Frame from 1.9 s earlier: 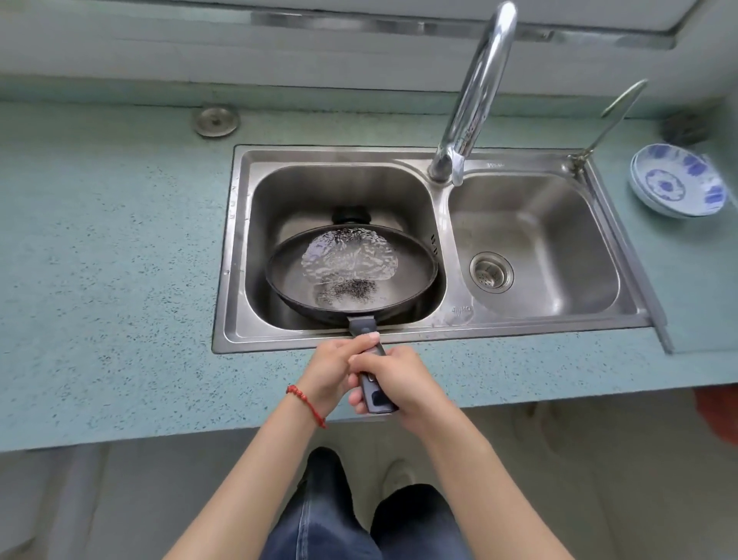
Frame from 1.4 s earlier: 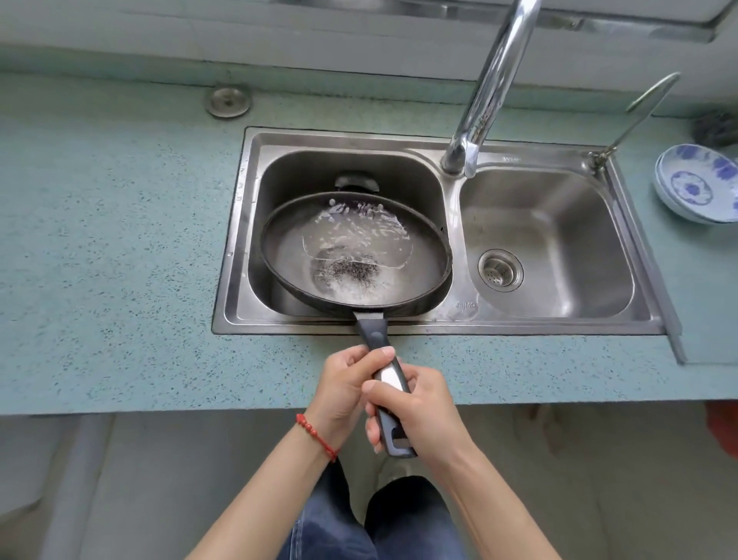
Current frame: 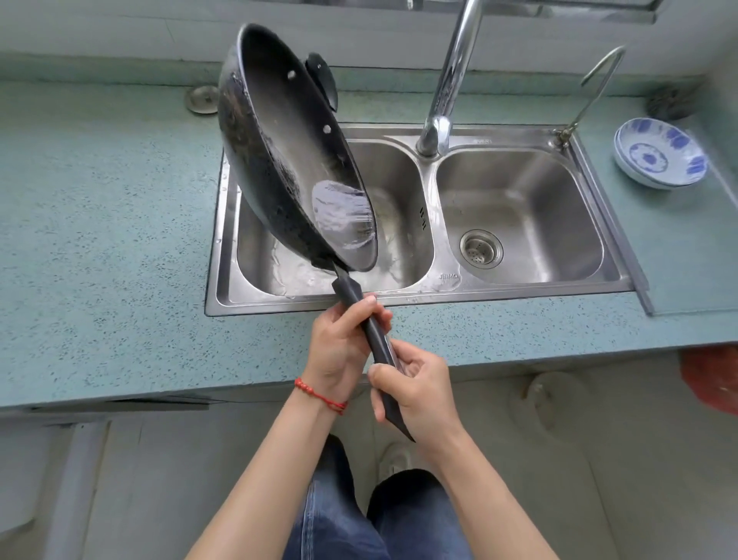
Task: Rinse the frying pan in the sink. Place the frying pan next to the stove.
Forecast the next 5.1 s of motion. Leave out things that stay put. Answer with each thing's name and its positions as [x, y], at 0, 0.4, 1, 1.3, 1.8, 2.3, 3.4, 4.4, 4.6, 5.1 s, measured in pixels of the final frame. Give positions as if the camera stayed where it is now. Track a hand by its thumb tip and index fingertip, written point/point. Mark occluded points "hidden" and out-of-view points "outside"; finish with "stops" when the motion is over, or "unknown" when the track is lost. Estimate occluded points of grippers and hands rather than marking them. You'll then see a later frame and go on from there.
black frying pan with a long handle: [300, 156] [287, 134] [317, 139] [337, 149] [328, 179] [332, 172] [293, 147] [311, 186] [295, 219] [58, 486]
left hand: [377, 298]/[378, 299] [382, 295]/[374, 296] [387, 303]/[378, 305] [387, 305]/[374, 310] [382, 305]/[368, 311] [380, 305]/[373, 313] [377, 283]/[388, 279] [386, 298]/[402, 311] [383, 317]/[405, 330] [279, 486]/[307, 497]
right hand: [371, 371]/[366, 367] [365, 357]/[375, 366] [380, 356]/[372, 367] [370, 361]/[366, 375] [367, 380]/[361, 388] [367, 376]/[366, 383] [362, 359]/[369, 357] [400, 359]/[394, 367] [413, 384]/[412, 396] outside

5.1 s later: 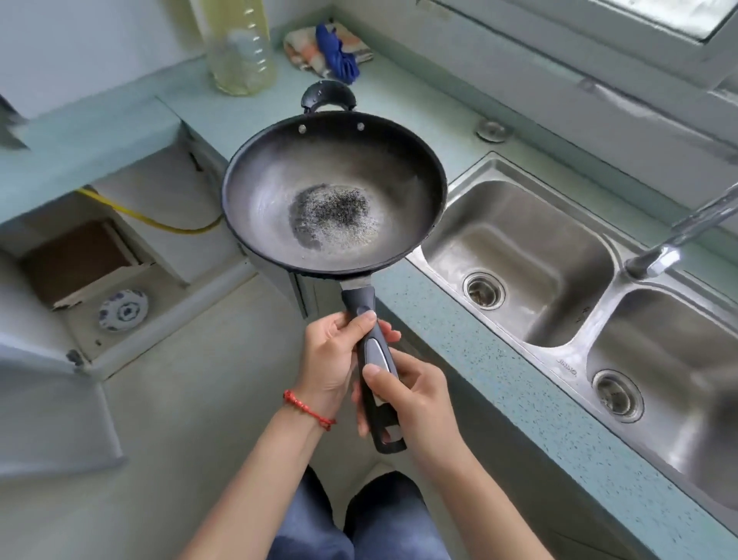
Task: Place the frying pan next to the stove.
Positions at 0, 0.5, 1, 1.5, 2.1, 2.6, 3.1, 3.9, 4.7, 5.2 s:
black frying pan with a long handle: [334, 199] outside outside outside hidden hidden hidden hidden hidden hidden
left hand: [376, 312]/[385, 328] [87, 352]/[96, 366] outside outside unknown
right hand: [364, 366]/[363, 391] [48, 431]/[59, 448] outside outside unknown

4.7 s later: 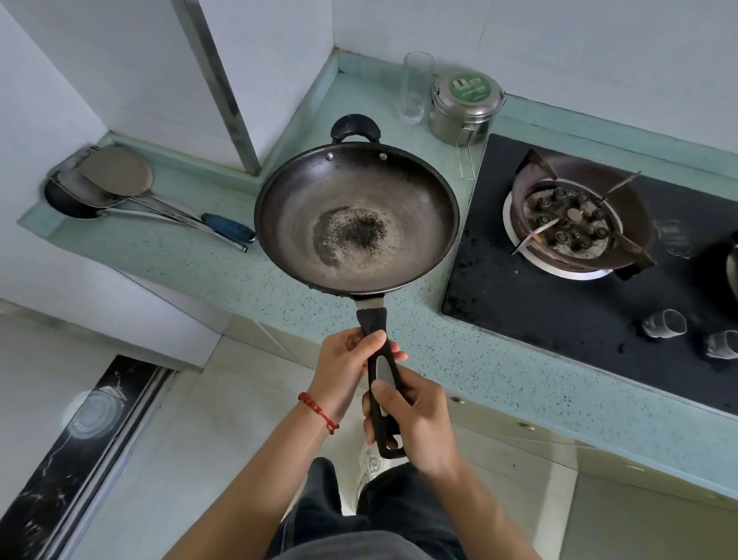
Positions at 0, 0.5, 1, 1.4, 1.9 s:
black frying pan with a long handle: [356, 222] [365, 193] [368, 163] stops
left hand: [384, 331]/[395, 346] [390, 304]/[396, 316] [387, 260]/[393, 273] [393, 259]/[400, 272] [393, 252]/[386, 278]
right hand: [373, 381]/[369, 397] [381, 344]/[377, 358] [380, 295]/[374, 306] [390, 294]/[382, 305] [390, 286]/[383, 300]

